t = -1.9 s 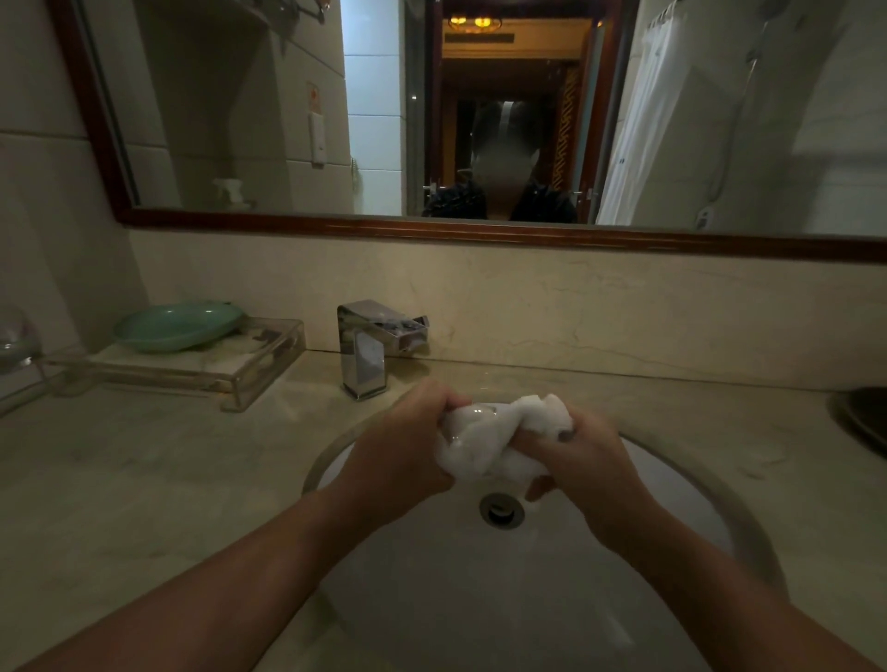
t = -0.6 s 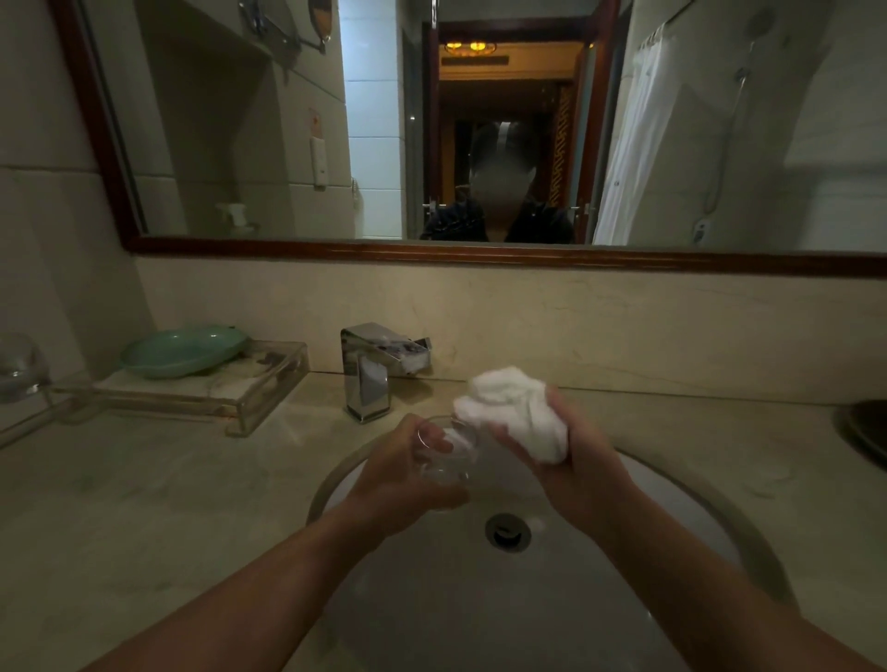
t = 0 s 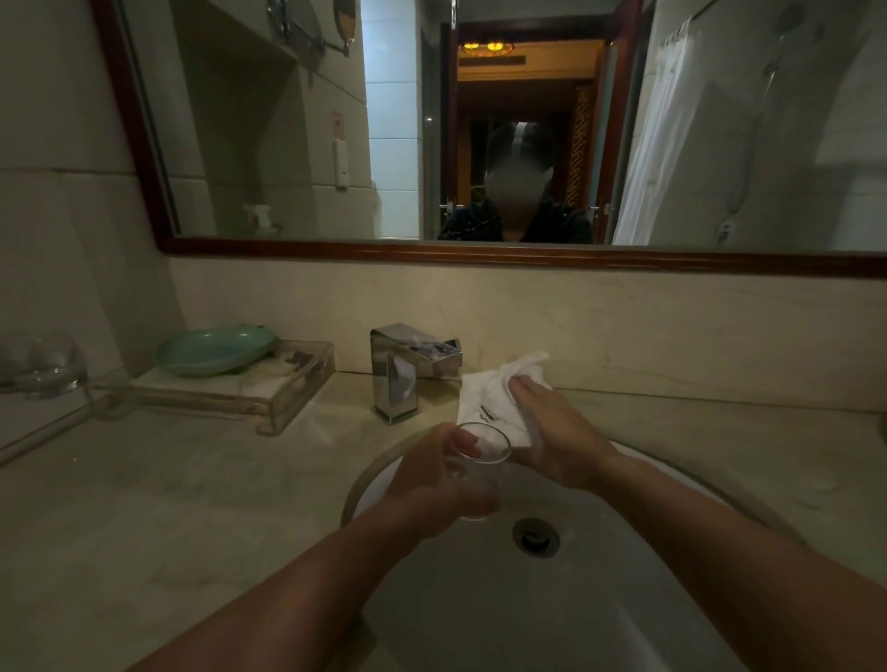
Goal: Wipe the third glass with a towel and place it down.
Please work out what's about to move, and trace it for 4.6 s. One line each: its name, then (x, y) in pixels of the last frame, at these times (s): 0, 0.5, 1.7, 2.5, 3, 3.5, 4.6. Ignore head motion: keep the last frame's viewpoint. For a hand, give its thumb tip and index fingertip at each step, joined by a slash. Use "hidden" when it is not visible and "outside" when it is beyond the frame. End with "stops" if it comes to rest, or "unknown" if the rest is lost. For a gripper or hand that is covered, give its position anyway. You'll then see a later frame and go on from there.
white towel: (499, 396) (489, 374) (487, 391) stops
small clear glass: (477, 468) (461, 440) (156, 502) outside outside outside outside
left hand: (501, 501)/(479, 445) (487, 475)/(461, 429) (238, 508)/(214, 435) outside outside outside (61, 436)/(55, 399)
right hand: (496, 449)/(507, 385) (483, 397)/(475, 376) (241, 522)/(210, 455) (37, 468)/(75, 486) (38, 467)/(83, 477) (56, 480)/(87, 490) (59, 463)/(88, 473)

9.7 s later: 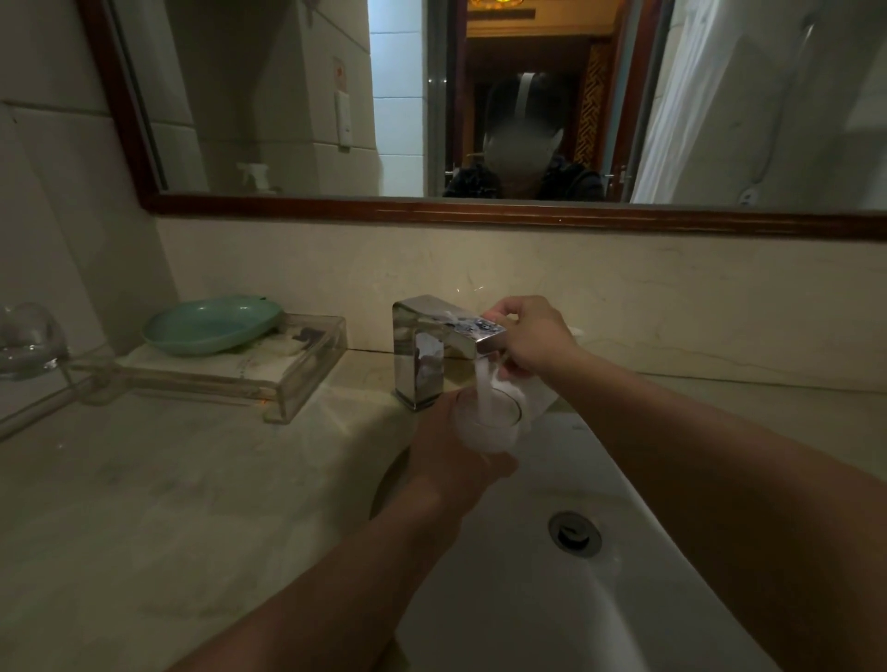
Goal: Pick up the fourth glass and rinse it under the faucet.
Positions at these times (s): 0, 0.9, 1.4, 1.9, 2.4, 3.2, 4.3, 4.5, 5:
small clear glass: (488, 420) (521, 475) (580, 553) (589, 562) (583, 541) (575, 532) (579, 521) stops
left hand: (519, 458)/(491, 400) (546, 519)/(524, 451) (586, 621)/(583, 546) (604, 628)/(599, 555) (603, 505)/(601, 551) (564, 485)/(596, 527) (543, 485)/(576, 550) (551, 489)/(577, 547) (536, 494)/(557, 556)
right hand: (486, 322)/(486, 327) (528, 375)/(525, 357) (592, 602)/(596, 615) (614, 621)/(600, 607) (588, 563)/(580, 562) (579, 546)/(577, 562) (589, 528)/(580, 546) (580, 538)/(577, 549) (575, 535)/(566, 542)

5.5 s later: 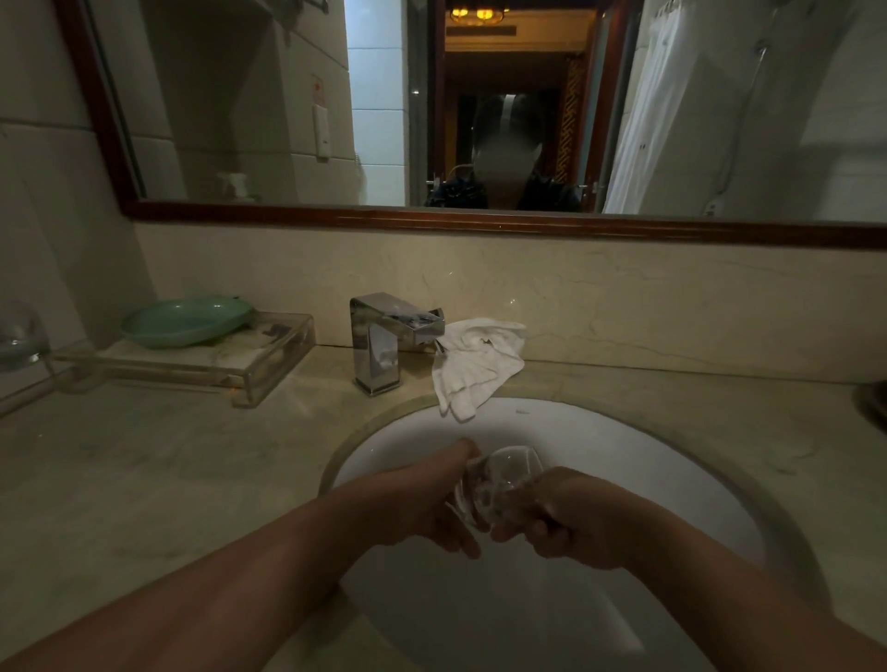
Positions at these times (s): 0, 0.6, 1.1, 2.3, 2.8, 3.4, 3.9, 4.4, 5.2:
small clear glass: (499, 486) (504, 480) (506, 477) (508, 473) (508, 481) (510, 474) (504, 473) (500, 488) (498, 466)
left hand: (477, 455)/(496, 516) (478, 437)/(490, 505) (473, 442)/(483, 505) (473, 441)/(480, 499) (476, 436)/(487, 511) (475, 430)/(486, 500) (480, 452)/(491, 494) (474, 442)/(490, 505) (465, 426)/(480, 493)
right hand: (509, 499)/(500, 512) (507, 480)/(500, 487) (509, 500)/(502, 505) (511, 485)/(505, 498) (507, 488)/(508, 510) (503, 493)/(502, 511) (507, 494)/(504, 502) (501, 498)/(494, 509) (498, 482)/(490, 497)

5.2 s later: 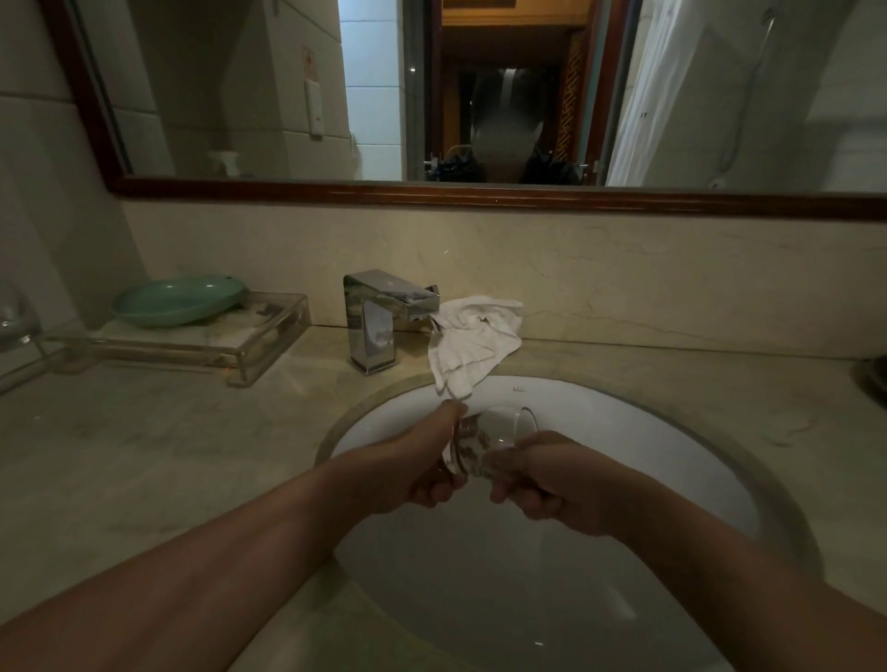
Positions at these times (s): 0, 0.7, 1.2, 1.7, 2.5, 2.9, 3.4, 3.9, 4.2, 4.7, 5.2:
left hand: (461, 403)/(476, 469) (473, 418)/(481, 466) (463, 389)/(470, 476) (475, 422)/(480, 450) (473, 393)/(473, 473) (474, 419)/(485, 444) (462, 393)/(480, 461) (472, 395)/(478, 454) (475, 396)/(490, 480) (474, 391)/(485, 445) (480, 394)/(478, 461)
right hand: (493, 457)/(486, 473) (491, 465)/(484, 476) (490, 469)/(486, 483) (499, 470)/(492, 482) (493, 457)/(493, 468) (493, 475)/(492, 479) (489, 475)/(484, 480) (493, 460)/(488, 463) (505, 453)/(500, 466) stops

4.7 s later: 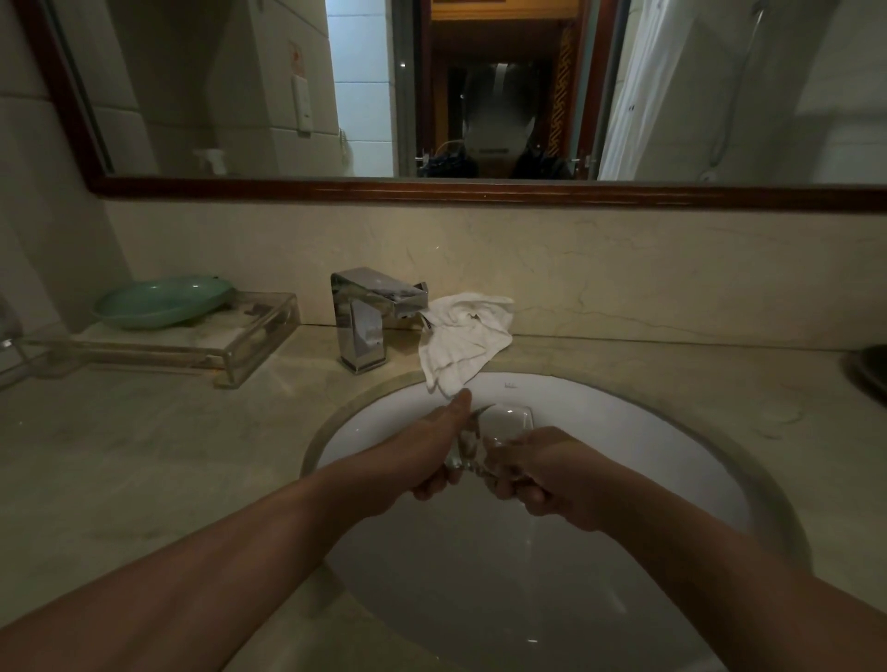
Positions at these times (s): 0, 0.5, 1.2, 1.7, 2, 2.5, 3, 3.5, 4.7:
left hand: (464, 388)/(475, 443) (470, 391)/(469, 458) (464, 390)/(474, 451) (463, 391)/(457, 452) (457, 386)/(462, 479) (462, 424)/(466, 466) (458, 415)/(455, 469) (456, 417)/(467, 462) (463, 380)/(452, 417)
right hand: (489, 448)/(490, 475) (491, 448)/(491, 465) (480, 458)/(472, 471) (485, 453)/(475, 458) (487, 445)/(484, 460) (484, 474)/(482, 476) (482, 455)/(483, 462) (475, 474)/(477, 484) (485, 454)/(475, 466)

